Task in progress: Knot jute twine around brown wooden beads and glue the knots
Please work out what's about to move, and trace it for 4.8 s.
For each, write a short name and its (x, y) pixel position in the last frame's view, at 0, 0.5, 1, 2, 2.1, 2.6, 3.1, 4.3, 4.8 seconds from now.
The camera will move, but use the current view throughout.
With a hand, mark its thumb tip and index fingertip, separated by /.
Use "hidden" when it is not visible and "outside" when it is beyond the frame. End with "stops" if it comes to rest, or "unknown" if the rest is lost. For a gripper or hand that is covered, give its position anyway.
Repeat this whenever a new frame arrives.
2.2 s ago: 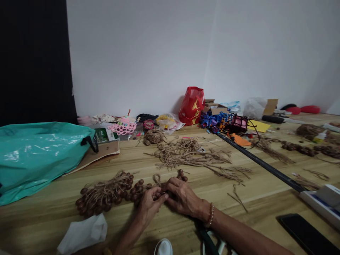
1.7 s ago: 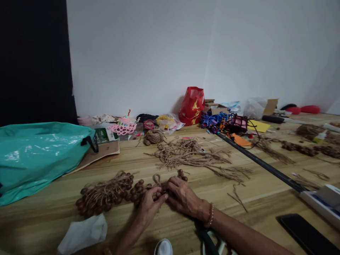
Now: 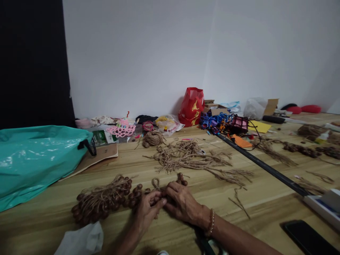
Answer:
left hand: (168, 200)/(165, 199) (169, 200)/(165, 199) (167, 198)/(164, 195) (167, 200)/(164, 198) (167, 199)/(165, 199) (167, 199)/(164, 199) (164, 195)/(164, 195) (167, 198)/(164, 195) (167, 198)/(163, 194)

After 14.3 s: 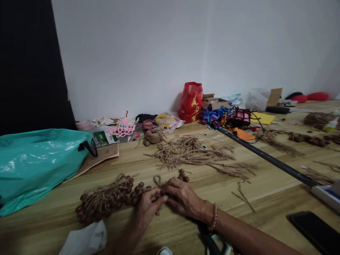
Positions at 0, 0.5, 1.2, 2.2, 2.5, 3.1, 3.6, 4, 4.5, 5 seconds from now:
left hand: (170, 197)/(166, 197) (170, 196)/(166, 197) (170, 197)/(167, 197) (169, 195)/(167, 197) (169, 196)/(166, 197) (168, 195)/(166, 198) (166, 192)/(165, 190) (166, 191)/(168, 191) (164, 190)/(161, 195) (166, 195)/(162, 191)
right hand: (165, 200)/(162, 196) (166, 199)/(163, 197) (166, 199)/(163, 198) (166, 200)/(163, 196) (166, 200)/(163, 198) (166, 199)/(164, 197) (171, 187)/(170, 191) (165, 197)/(166, 194) (167, 195)/(164, 194) (166, 198)/(163, 195)

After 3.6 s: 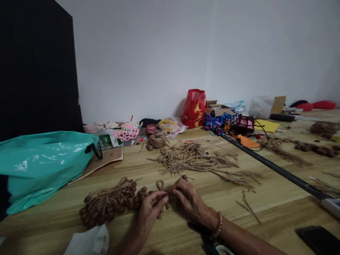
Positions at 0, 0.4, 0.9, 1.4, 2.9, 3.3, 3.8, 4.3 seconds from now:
left hand: (170, 198)/(168, 195) (169, 196)/(171, 197) (167, 196)/(165, 200) (170, 201)/(165, 196) (169, 202)/(164, 192) (169, 202)/(165, 192) (169, 202)/(165, 190) (168, 200)/(164, 189)
right hand: (175, 192)/(174, 197) (168, 202)/(169, 199) (170, 200)/(167, 199) (169, 204)/(166, 200) (169, 204)/(165, 199) (168, 205)/(165, 199) (169, 203)/(166, 200) (173, 200)/(170, 199)

